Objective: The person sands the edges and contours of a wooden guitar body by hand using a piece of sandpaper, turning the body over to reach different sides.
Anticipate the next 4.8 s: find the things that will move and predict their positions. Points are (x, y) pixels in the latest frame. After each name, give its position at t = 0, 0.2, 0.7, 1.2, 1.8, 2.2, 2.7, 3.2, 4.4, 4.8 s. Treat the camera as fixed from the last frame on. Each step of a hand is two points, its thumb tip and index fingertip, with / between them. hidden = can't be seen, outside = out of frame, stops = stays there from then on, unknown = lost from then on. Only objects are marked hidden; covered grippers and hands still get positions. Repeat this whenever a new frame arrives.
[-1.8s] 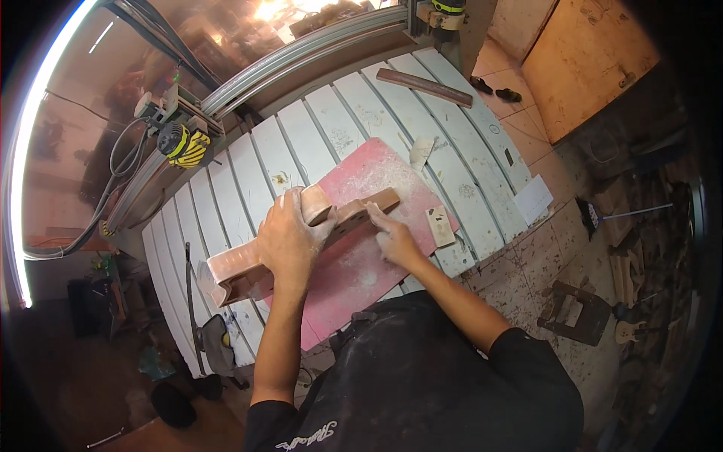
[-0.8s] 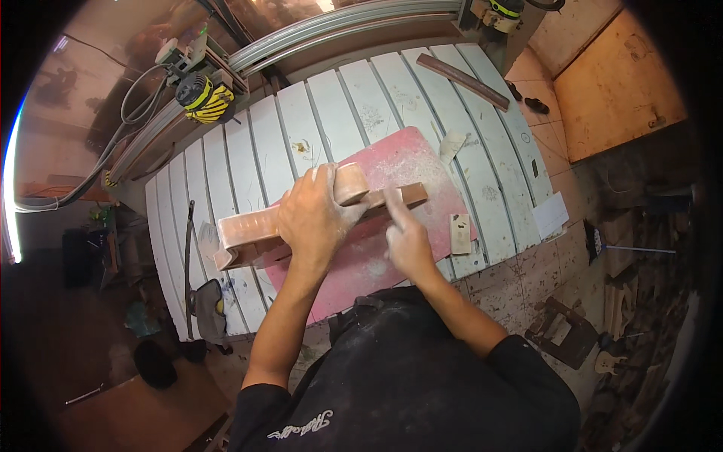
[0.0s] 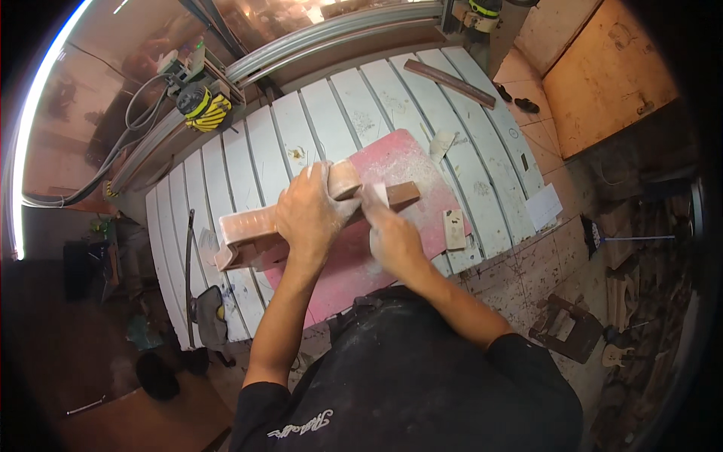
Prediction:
wooden guitar body: (339, 217) (340, 221) (345, 223) (343, 221) (340, 224) (281, 236) (278, 235) (281, 235) stops
folded piece of sandpaper: (376, 192) (389, 183) (398, 190) (392, 187) (371, 186) (376, 190) (405, 204) (385, 189) (390, 197) (393, 207)
left hand: (356, 192)/(330, 170) (357, 197)/(331, 173) (362, 201)/(335, 177) (362, 178)/(332, 171) (355, 169)/(334, 171) (362, 173)/(332, 181) (357, 173)/(331, 179) (356, 172)/(333, 180) (357, 175)/(335, 184) (357, 181)/(336, 189)
right hand: (382, 213)/(367, 192) (401, 196)/(383, 175) (398, 189)/(393, 187) (391, 190)/(393, 186) (366, 190)/(380, 198) (369, 189)/(383, 195) (398, 186)/(398, 188) (382, 189)/(385, 195) (384, 186)/(387, 192) (386, 197)/(391, 201)

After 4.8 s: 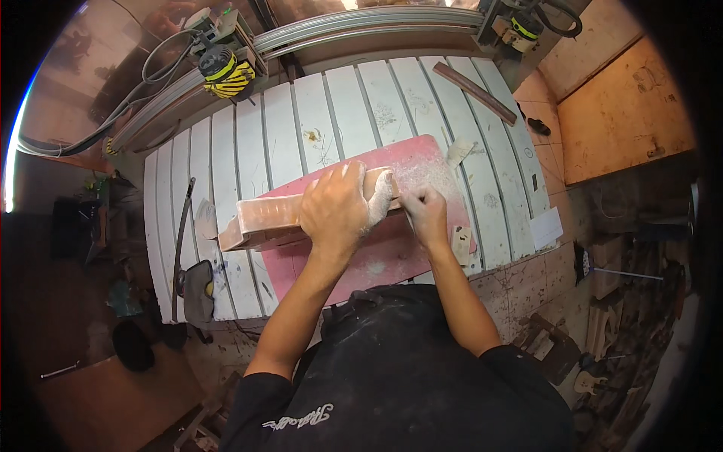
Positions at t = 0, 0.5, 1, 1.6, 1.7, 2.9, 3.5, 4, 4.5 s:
wooden guitar body: (296, 219) (293, 216) (290, 209) (405, 229) (408, 235) (307, 254) (327, 239) (357, 206) (360, 200)
folded piece of sandpaper: (404, 206) (400, 202) (406, 202) (525, 241) (530, 249) (414, 306) (453, 241) (514, 188) (524, 192)
left hand: (380, 175)/(356, 179) (376, 168)/(355, 175) (383, 176)/(354, 171) (301, 213)/(291, 194) (298, 216)/(291, 199) (230, 210)/(214, 207) (259, 205)/(235, 197) (310, 208)/(267, 184) (310, 209)/(274, 181)
right hand: (399, 195)/(403, 199) (397, 193)/(401, 199) (403, 185)/(407, 193) (544, 195)/(535, 201) (553, 207)/(545, 213) (420, 295)/(448, 283) (479, 207)/(486, 205) (541, 150)/(536, 159) (551, 155)/(547, 167)

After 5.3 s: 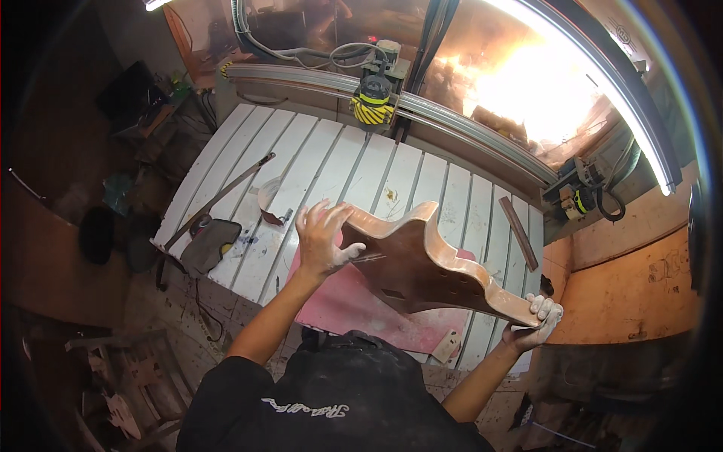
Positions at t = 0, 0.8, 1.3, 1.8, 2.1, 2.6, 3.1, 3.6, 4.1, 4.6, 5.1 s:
wooden guitar body: (416, 266) (407, 272) (404, 274) (411, 279) (412, 284) (409, 281) (395, 277) (394, 280) (397, 279) (406, 281) (410, 275)
folded piece of sandpaper: (523, 327) (524, 338) (525, 337) (520, 336) (501, 343) (485, 342) (486, 337) (483, 337) (489, 339) (438, 392) (432, 387)
left hand: (371, 251)/(349, 211) (366, 280)/(352, 240) (367, 284)/(351, 242) (380, 299)/(359, 236) (385, 263)/(345, 212) (352, 219)/(333, 198) (322, 204)/(315, 197) (349, 239)/(313, 210) (321, 216)/(314, 216) (391, 289)/(358, 228) (370, 391)/(402, 323)
right hand: (555, 309)/(547, 319) (559, 320)/(547, 330) (559, 319)/(548, 328) (554, 314)/(547, 323) (538, 326)/(530, 333) (516, 332)/(512, 333) (494, 338)/(497, 335) (497, 337)/(498, 335) (500, 338)/(500, 336) (482, 385)/(476, 373) (467, 359)/(454, 356)

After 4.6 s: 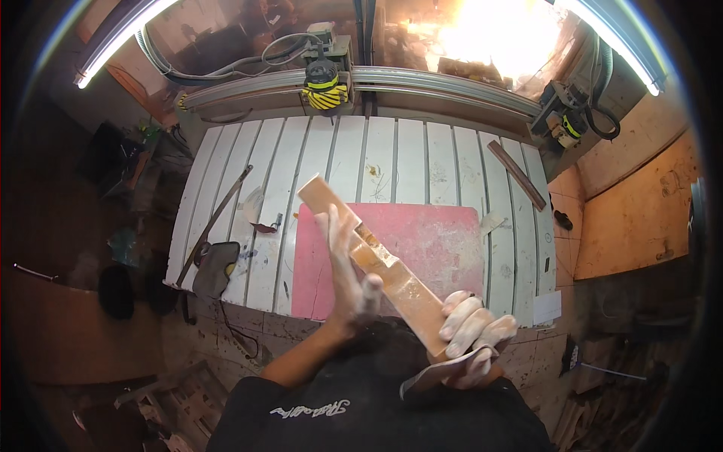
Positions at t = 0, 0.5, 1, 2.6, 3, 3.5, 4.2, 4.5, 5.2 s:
wooden guitar body: (382, 260) (384, 253) (379, 240) (452, 315) (443, 305) (429, 299) (434, 295) (446, 282) (437, 274)
folded piece of sandpaper: (441, 372) (433, 368) (434, 328) (416, 337) (403, 347) (405, 366) (452, 285) (484, 259) (460, 282)
left hand: (374, 270)/(329, 216) (371, 381)/(395, 302) (288, 311)/(307, 274) (397, 383)/(379, 353) (401, 394)/(378, 364) (409, 406)/(376, 386) (417, 386)/(405, 361) (428, 374)/(437, 354) (431, 375)/(432, 364)
right hand: (487, 357)/(481, 343) (466, 330)/(452, 329) (432, 314)/(434, 312) (418, 365)/(410, 346) (422, 366)/(410, 341) (434, 384)/(408, 378) (468, 313)/(452, 289) (490, 288)/(481, 259) (483, 286)/(467, 266)

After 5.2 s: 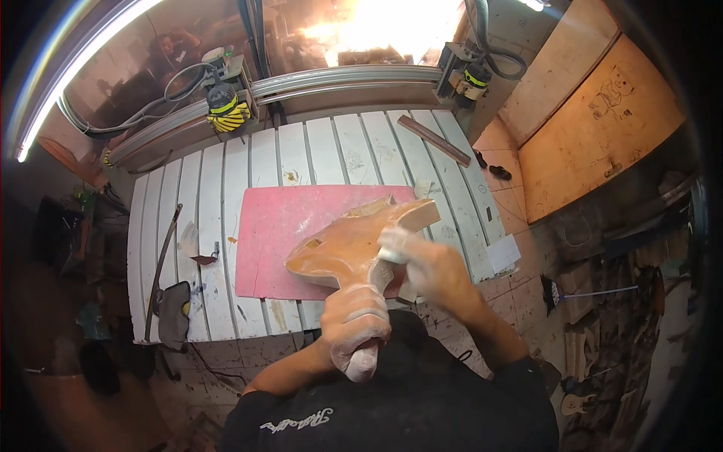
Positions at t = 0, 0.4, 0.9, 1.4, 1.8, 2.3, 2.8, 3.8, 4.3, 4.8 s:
wooden guitar body: (352, 245) (349, 244) (318, 238) (327, 219) (316, 187) (303, 172) stops
folded piece of sandpaper: (391, 251) (382, 261) (385, 225) (394, 195) (368, 179) (323, 196) (316, 199) (319, 200) (317, 193) (311, 186)
left hand: (382, 346)/(381, 335) (388, 354)/(391, 339) (350, 322)/(353, 312) (312, 262)/(321, 266) (260, 211)/(277, 212) (241, 193)/(263, 195) (247, 204)/(264, 206) (245, 196)/(262, 200) (243, 193)/(260, 194) (237, 186)/(256, 189)
right hand: (415, 247)/(392, 233) (397, 274)/(380, 260) (400, 240)/(374, 217) (399, 219)/(384, 191) (379, 200)/(368, 173) (351, 200)/(333, 180) (335, 231)/(316, 197) (340, 229)/(318, 194) (340, 229)/(318, 196) (335, 225)/(315, 193)

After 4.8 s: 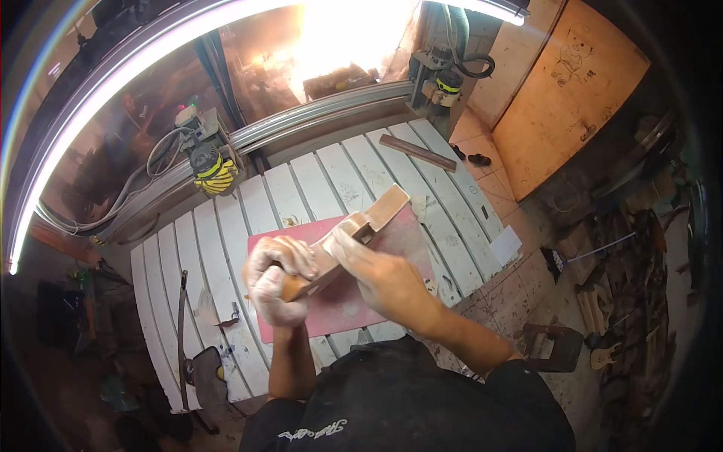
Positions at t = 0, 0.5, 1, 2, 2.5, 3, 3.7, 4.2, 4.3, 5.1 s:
wooden guitar body: (339, 240) (338, 249) (340, 251) (355, 244) (367, 248) (362, 252) (369, 254) (366, 256) (363, 248) (362, 248)
folded piece of sandpaper: (333, 243) (336, 238) (333, 230) (318, 257) (332, 257) (335, 257) (328, 262) (311, 273) (333, 253) (331, 253)
left hand: (279, 273)/(293, 268) (284, 272)/(298, 270) (285, 271)/(298, 268) (289, 281)/(296, 252) (295, 288)/(271, 215) (303, 296)/(267, 213) (309, 303)/(272, 222) (303, 296)/(270, 218) (302, 293)/(269, 216) (293, 289)/(268, 214)
right hand: (364, 275)/(340, 250) (365, 272)/(342, 248) (360, 266)/(337, 240) (355, 300)/(325, 260) (352, 299)/(322, 260) (358, 307)/(323, 269) (360, 305)/(322, 269) (355, 304)/(320, 265) (357, 302)/(323, 262) (352, 292)/(322, 257)

